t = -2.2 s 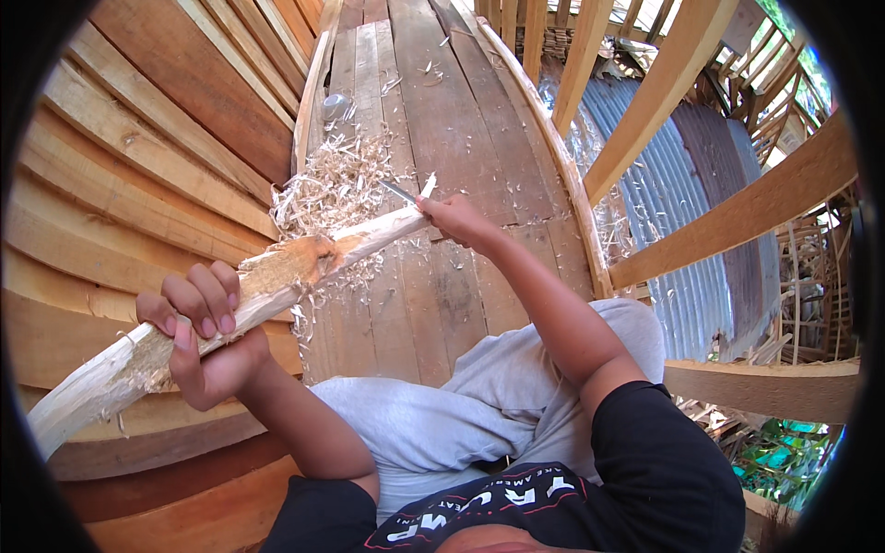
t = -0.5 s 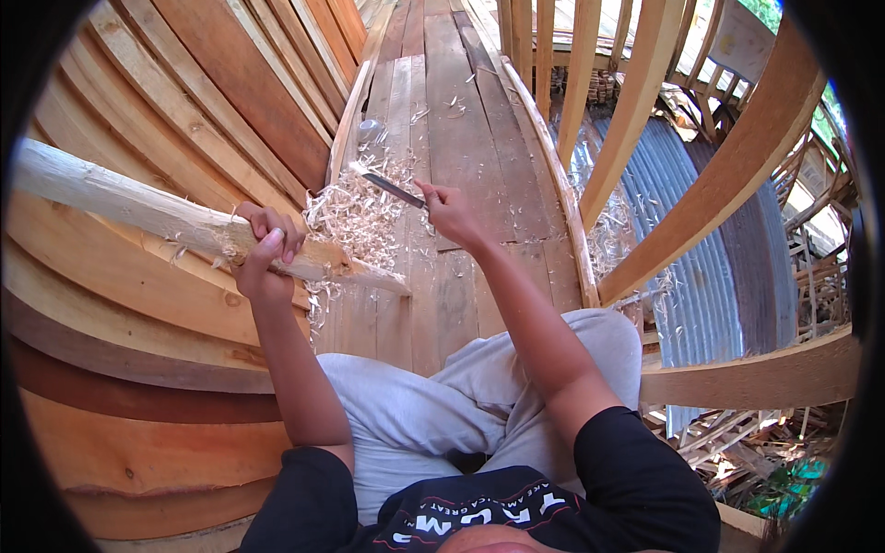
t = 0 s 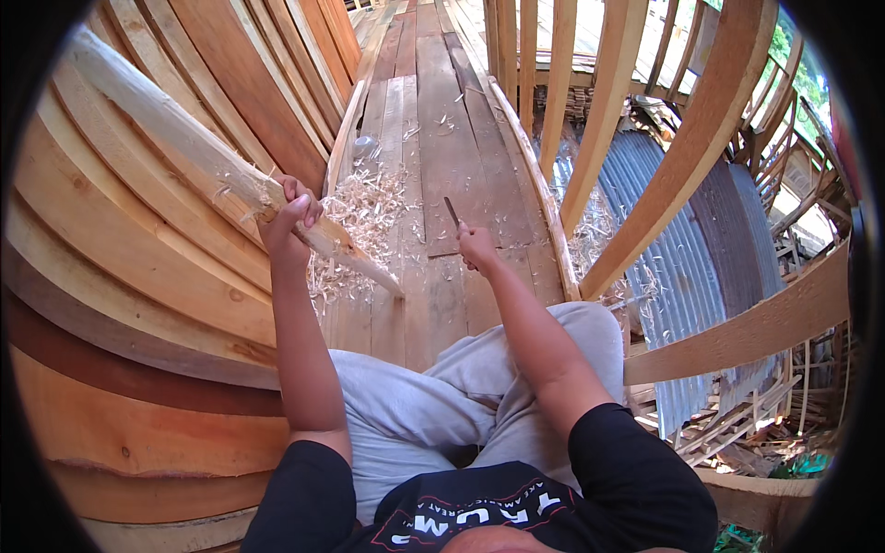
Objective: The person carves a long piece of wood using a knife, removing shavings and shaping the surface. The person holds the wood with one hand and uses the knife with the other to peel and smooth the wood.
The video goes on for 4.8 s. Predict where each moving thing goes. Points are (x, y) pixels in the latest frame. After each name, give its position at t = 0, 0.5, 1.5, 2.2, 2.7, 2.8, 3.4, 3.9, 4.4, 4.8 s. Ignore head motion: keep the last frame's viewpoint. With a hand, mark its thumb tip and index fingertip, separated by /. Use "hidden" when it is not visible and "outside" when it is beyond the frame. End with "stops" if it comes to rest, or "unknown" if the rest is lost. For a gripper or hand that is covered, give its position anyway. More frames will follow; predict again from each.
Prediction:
long peeled wooden stick: (249, 187) (213, 227) (283, 240) (316, 234) (306, 235) (303, 236) (298, 241) (307, 241) (314, 236) (319, 235)
carving knife: (458, 224) (469, 248) (422, 228) (429, 231) (439, 234) (440, 247) (430, 253) (408, 246) stops
left hand: (304, 200)/(290, 195) (288, 242)/(273, 240) (329, 243)/(310, 220) (304, 228)/(295, 227) (297, 229)/(287, 227) (293, 230)/(283, 228) (293, 233)/(281, 227) (299, 240)/(288, 235) (295, 231)/(288, 233) (301, 232)/(294, 232)
right hand: (459, 226)/(454, 240) (465, 246)/(470, 253) (434, 236)/(442, 246) (433, 243)/(445, 252) (442, 237)/(464, 254) (443, 257)/(467, 263) (440, 260)/(449, 274) (434, 239)/(438, 267) (436, 234)/(443, 264) (433, 240)/(438, 262)

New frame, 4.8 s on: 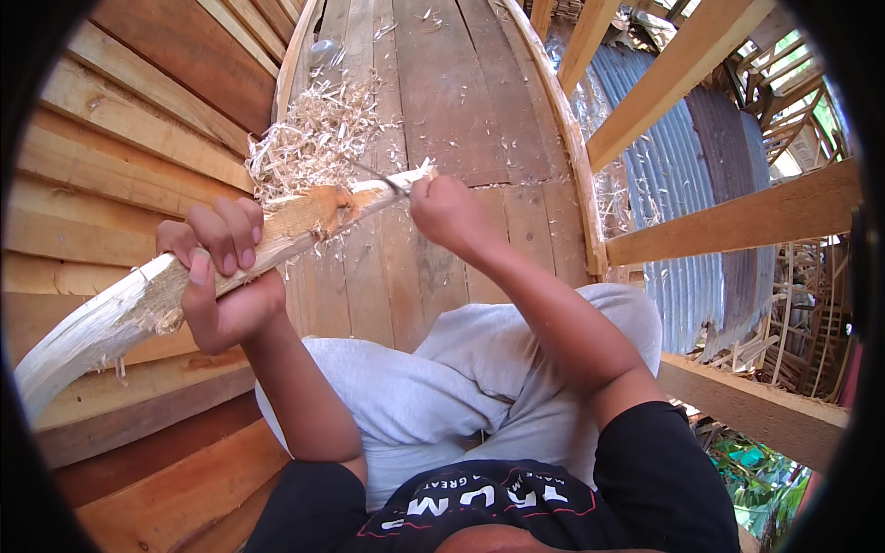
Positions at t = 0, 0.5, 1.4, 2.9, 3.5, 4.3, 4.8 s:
carving knife: (396, 188) (416, 181) (382, 185) (401, 181) (428, 177) (450, 172) (433, 163)
left hand: (200, 265)/(195, 258) (224, 264)/(203, 256) (215, 271)/(194, 261) (227, 287)/(202, 274) (226, 289)/(199, 275) (215, 280)/(192, 267) (219, 277)/(195, 264)
right hand: (423, 181)/(430, 205) (433, 171)/(434, 198) (421, 173)/(426, 197) (426, 175)/(429, 195) (438, 168)/(438, 188) (449, 160)/(450, 183) (445, 164)/(442, 191)

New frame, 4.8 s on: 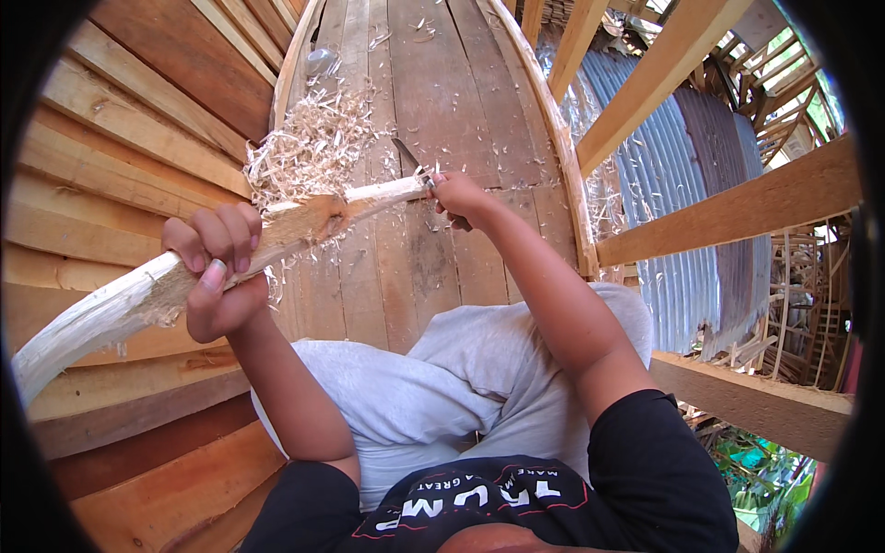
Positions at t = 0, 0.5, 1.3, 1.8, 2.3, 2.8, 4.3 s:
long peeled wooden stick: (232, 252) (241, 266) (208, 277) (206, 286) (224, 297) (213, 289) (203, 263)
carving knife: (422, 171) (418, 176) (518, 135) (388, 177) (414, 200) (365, 224) (406, 192)
left hand: (217, 275)/(195, 263) (239, 290)/(211, 277) (188, 302)/(166, 291) (202, 307)/(180, 294) (241, 329)/(221, 320) (214, 309)/(195, 300) (162, 243)/(181, 247)
right hand: (433, 172)/(431, 198) (422, 176)/(434, 203) (512, 133)/(498, 156) (403, 190)/(408, 198) (424, 196)/(429, 209) (386, 213)/(402, 236) (430, 189)/(432, 212)

